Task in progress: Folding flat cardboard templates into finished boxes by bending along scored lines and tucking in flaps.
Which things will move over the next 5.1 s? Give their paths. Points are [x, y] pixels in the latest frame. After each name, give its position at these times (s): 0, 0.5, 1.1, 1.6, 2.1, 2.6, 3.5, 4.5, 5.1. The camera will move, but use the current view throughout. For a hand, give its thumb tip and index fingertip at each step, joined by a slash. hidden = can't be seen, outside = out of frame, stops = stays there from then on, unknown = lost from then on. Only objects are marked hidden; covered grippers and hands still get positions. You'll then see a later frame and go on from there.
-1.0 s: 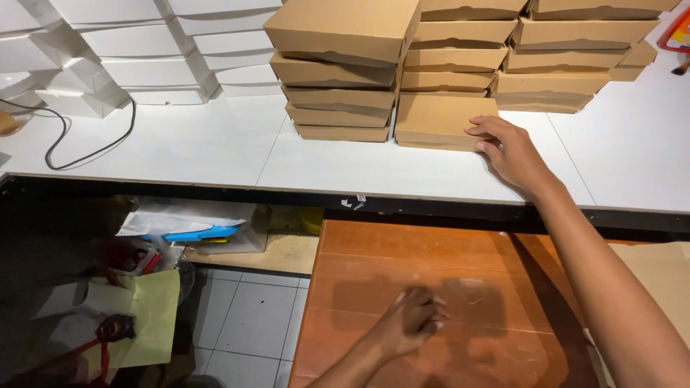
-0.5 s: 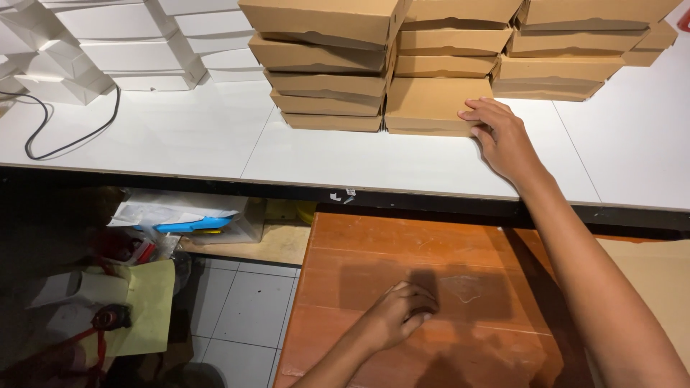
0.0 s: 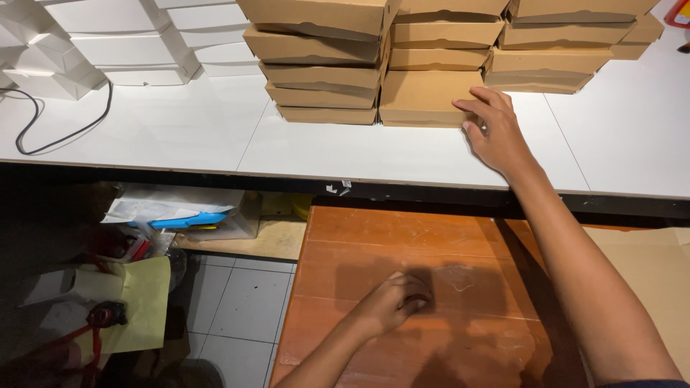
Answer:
folded brown cardboard box: [431, 97] [434, 120] stops
flat brown cardboard template: [653, 280] [653, 280] [653, 280] [653, 280] [653, 280] outside outside outside outside
left hand: [423, 302]/[429, 301] [399, 279]/[407, 277] [372, 374]/[376, 348] [363, 372]/[363, 350] [360, 369]/[360, 350] [358, 368]/[359, 351] [362, 370]/[364, 352] [356, 365]/[358, 346] [356, 366]/[357, 348]
right hand: [469, 123]/[454, 104] [638, 204]/[612, 184] outside outside outside outside outside outside outside

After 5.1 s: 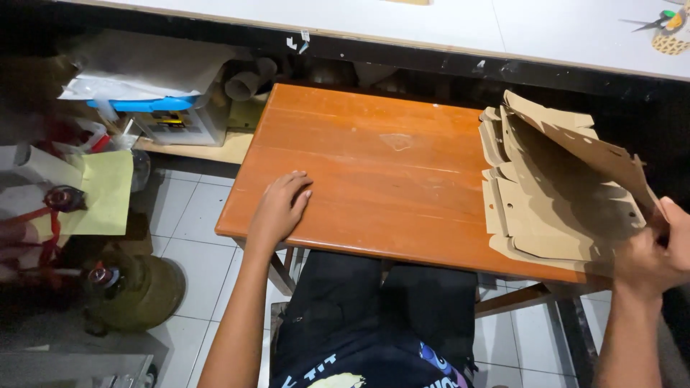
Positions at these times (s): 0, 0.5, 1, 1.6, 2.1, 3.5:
flat brown cardboard template: [582, 149] [584, 158] [468, 171] [379, 178] [386, 177] [382, 173]
left hand: [307, 192]/[310, 183] [307, 192]/[311, 184] [308, 194]/[312, 183] [316, 192]/[318, 182] [318, 198]/[320, 187] [338, 212]/[322, 212]
right hand: [661, 202]/[662, 203] outside [455, 232]/[440, 222] [383, 243]/[377, 240] [378, 239]/[374, 235] [373, 227]/[365, 216]

